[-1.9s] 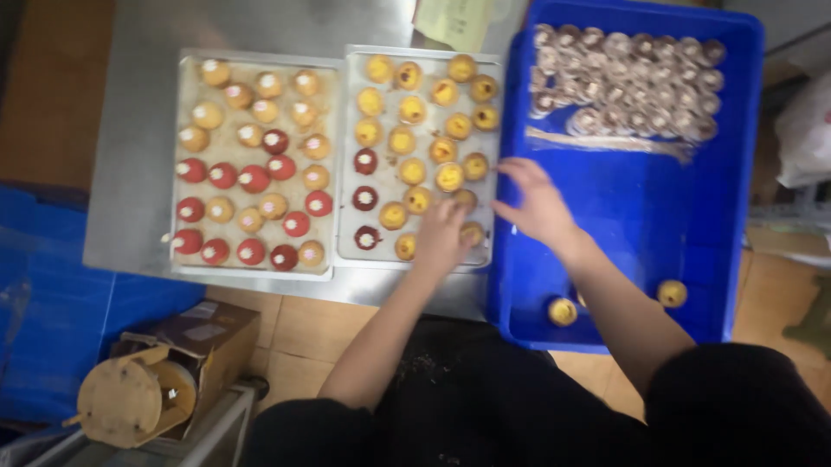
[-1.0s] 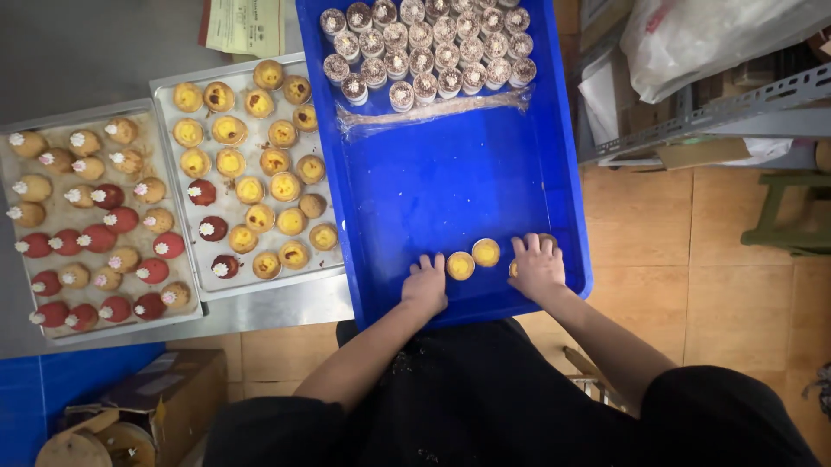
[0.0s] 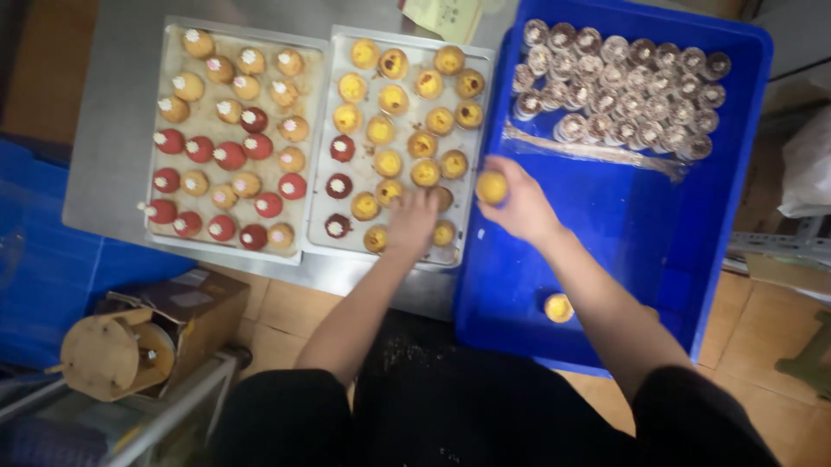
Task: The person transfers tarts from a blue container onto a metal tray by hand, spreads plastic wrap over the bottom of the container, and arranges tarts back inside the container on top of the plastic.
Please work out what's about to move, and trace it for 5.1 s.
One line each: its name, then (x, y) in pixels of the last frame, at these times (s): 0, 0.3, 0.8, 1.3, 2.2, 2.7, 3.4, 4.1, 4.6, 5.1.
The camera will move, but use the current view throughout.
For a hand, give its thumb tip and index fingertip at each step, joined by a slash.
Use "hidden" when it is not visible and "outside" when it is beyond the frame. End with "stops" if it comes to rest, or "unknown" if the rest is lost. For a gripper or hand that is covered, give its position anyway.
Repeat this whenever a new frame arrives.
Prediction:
plain yellow egg tart: (558, 307) (558, 307) (558, 307) (497, 284) (377, 238) (387, 238) stops
egg tart with a small brown mark: (658, 322) (658, 322) hidden hidden (556, 309) (603, 302) (683, 310) (576, 251) (430, 201) (427, 207)
yellow egg tart: (478, 240) (455, 227) (424, 208) (424, 208) (424, 208) (424, 208) (424, 208) (424, 208) hidden hidden
egg tart with brown spots: (636, 343) (636, 343) (636, 343) (636, 343) hidden hidden (631, 340) (539, 302) (424, 240) (416, 242)
yellow egg tart: (492, 187) (428, 133) (432, 145) stops
left hand: (426, 222)/(432, 199) (428, 228)/(434, 197) (554, 296)/(569, 269) (578, 323)/(590, 312) (383, 253)/(374, 221) (509, 297)/(515, 275) (615, 339)/(627, 335) (545, 326)/(547, 294) (425, 253)/(429, 225) (519, 228)/(520, 209)
right hand: (482, 204)/(491, 160) (420, 152)/(422, 112) (637, 259)/(653, 237) (663, 345)/(654, 315) (555, 330)/(558, 292) (591, 313)/(617, 296) (676, 325)/(691, 302) (562, 270)/(581, 237) (429, 218)/(424, 180) (600, 213)/(612, 201)

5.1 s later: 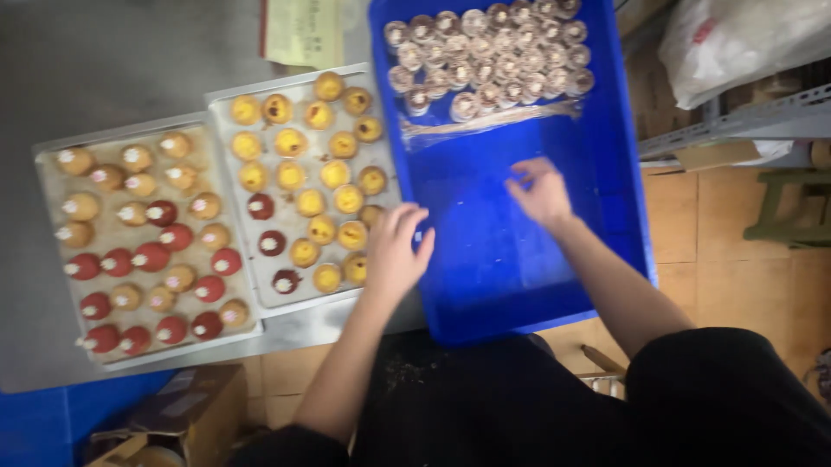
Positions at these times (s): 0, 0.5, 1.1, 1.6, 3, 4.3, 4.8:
clear plastic wrap: (491, 123) (495, 128) (497, 133) (496, 149) (511, 189) (513, 205) (509, 203)
left hand: (429, 232)/(422, 215) (426, 145)/(421, 137) (445, 187)/(441, 185) (443, 202)/(440, 203) (450, 277)/(450, 272) (476, 303)/(491, 296) (471, 315)/(481, 311)
right hand: (507, 183)/(513, 168) (589, 127)/(589, 112) (580, 120)/(576, 104) (567, 142)/(563, 134) (602, 275)/(598, 271) (616, 280)/(592, 282) (610, 291)/(614, 290)

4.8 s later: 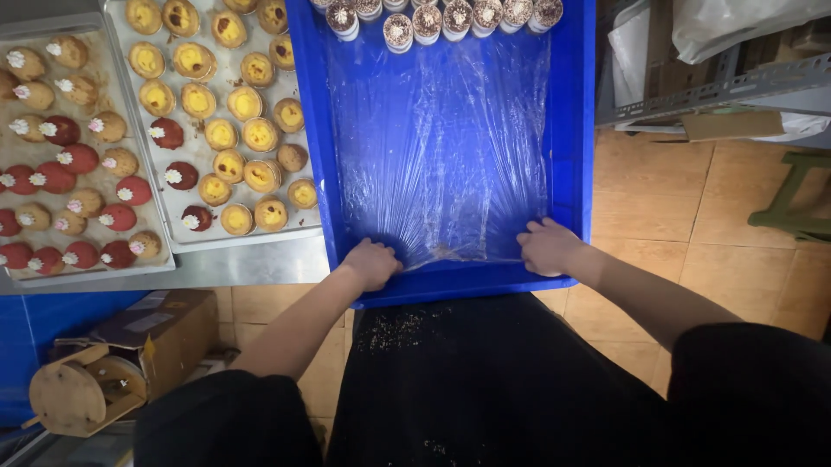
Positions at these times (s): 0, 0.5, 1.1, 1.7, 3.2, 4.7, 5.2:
plain yellow egg tart: (236, 219) (236, 219) (236, 219) (250, 208) (362, 56) (376, 54) (376, 54)
egg tart with a small brown mark: (261, 175) (261, 175) (261, 175) (265, 165) (430, 80) (437, 72) (437, 72)
yellow egg tart: hidden hidden hidden hidden (249, 168) (319, 133) (473, 70)
egg tart with brown spots: (270, 214) (270, 214) (270, 214) (270, 214) (270, 214) (248, 142) (401, 87)
left hand: (382, 273)/(397, 270) (394, 263)/(390, 263) (331, 245)/(325, 228) (245, 225)/(224, 188) (371, 82)/(341, 58) (248, 156)/(205, 106) (407, 104)/(397, 59)
right hand: (528, 266)/(535, 265) (523, 244)/(524, 242) (435, 227)/(433, 218) (260, 183)/(244, 139) (432, 94)/(453, 64) (303, 152)/(321, 118) (465, 95)/(498, 61)

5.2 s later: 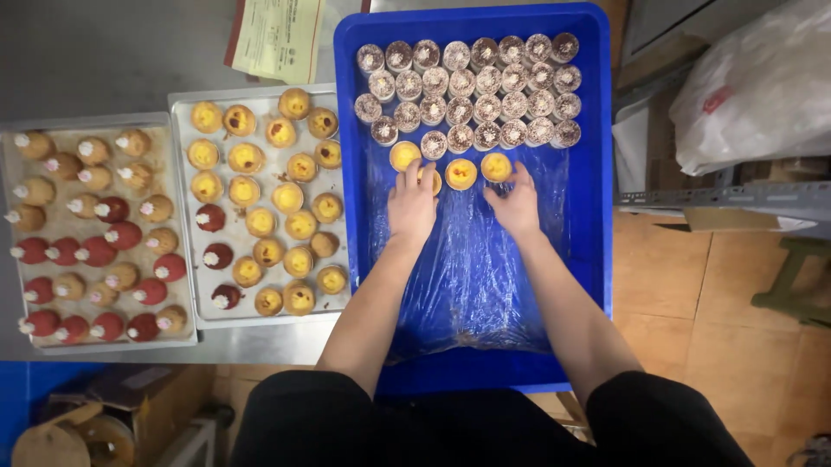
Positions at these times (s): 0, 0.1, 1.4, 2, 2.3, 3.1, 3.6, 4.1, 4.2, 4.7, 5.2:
yellow egg tart: (496, 167) (496, 150) stops
yellow egg tart: (331, 279) (331, 279) (319, 276) (547, 169) (554, 158) stops
lightly browned egg tart: (299, 298) (299, 298) (261, 281) (513, 198) hidden hidden (525, 151) stops
egg tart with brown spots: (269, 301) (269, 301) (269, 301) (269, 301) (269, 301) (269, 301) (263, 294) (258, 287) (258, 286) (408, 229) (380, 156)
egg tart with brown spots: hidden hidden hidden (302, 293) (302, 293) (302, 293) (302, 293) (302, 275) (301, 275) (464, 244) (453, 183)
left hand: (438, 203)/(432, 167) (438, 203)/(431, 168) (274, 295)/(245, 262) (511, 217)/(512, 181) (525, 201)/(532, 175) (537, 186)/(559, 157) (284, 299)/(252, 274) (276, 295)/(262, 259) (275, 297)/(254, 262) (410, 245)/(404, 204) (417, 224)/(403, 204)
right hand: (489, 191)/(520, 163) (489, 194)/(520, 165) (322, 300)/(319, 260) (534, 190)/(566, 162) (539, 225)/(558, 209) (534, 248)/(536, 234) (339, 301)/(329, 281) (308, 293)/(295, 263) (303, 298)/(289, 254) (448, 262)/(464, 227) (451, 230)/(463, 212)

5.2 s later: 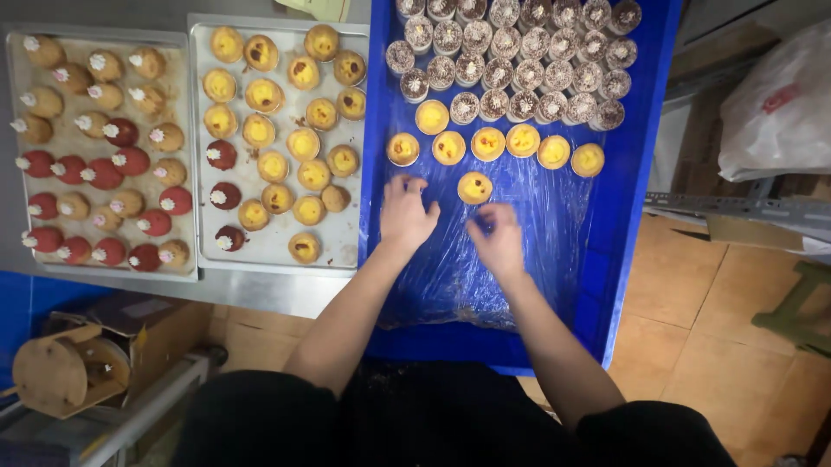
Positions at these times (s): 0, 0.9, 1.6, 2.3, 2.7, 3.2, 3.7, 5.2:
yellow egg tart: (303, 144) (303, 144) (303, 144) (303, 144) (303, 144) (309, 129) (487, 189) (580, 197)
egg tart with a brown patch: (304, 246) (305, 238) (435, 209) (439, 167) stops
plain yellow egg tart: (309, 210) (302, 203) (512, 209) (510, 163) stops
egg tart with brown spots: (277, 198) (277, 198) (277, 198) (277, 198) (283, 187) (271, 200) (394, 215) (403, 154)
left hand: (435, 208)/(423, 185) (313, 255)/(288, 219) (439, 227)/(435, 187) (318, 213)/(298, 188) (290, 200)/(259, 165) (282, 213)/(247, 180) (398, 233)/(385, 188) (420, 254)/(407, 222)
right hand: (468, 219)/(483, 202) (303, 214)/(286, 190) (486, 220)/(513, 195) (414, 233)/(422, 213) (299, 164)/(314, 120) (298, 153)/(312, 107) (464, 205)/(488, 176) (561, 211)/(593, 183)

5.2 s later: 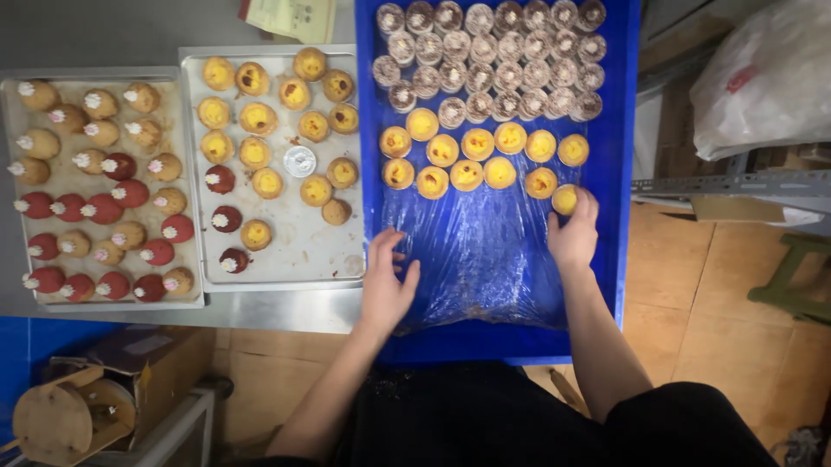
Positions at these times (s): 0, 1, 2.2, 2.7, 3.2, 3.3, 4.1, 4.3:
egg tart with brown spots: (540, 183) (446, 236) (528, 185) (536, 174) stops
lightly browned egg tart: (256, 235) (256, 235) (256, 235) (247, 224) (235, 211) (218, 215) hidden hidden
yellow egg tart: (316, 191) (316, 191) (316, 191) (316, 191) (299, 177) (300, 176) (465, 224) (445, 209)
left hand: (417, 263)/(402, 232) (302, 164)/(292, 162) (414, 248)/(410, 237) (251, 221)/(251, 206) (244, 230)/(219, 193) (225, 239)/(200, 193) (423, 222)/(423, 213) (411, 211)/(412, 193)
right hand: (549, 213)/(577, 184) (417, 258)/(450, 219) (518, 206)/(546, 167) (357, 244)/(360, 220) (299, 193)/(299, 160) (298, 192)/(301, 161) (454, 239)/(466, 204) (445, 229)/(462, 194)

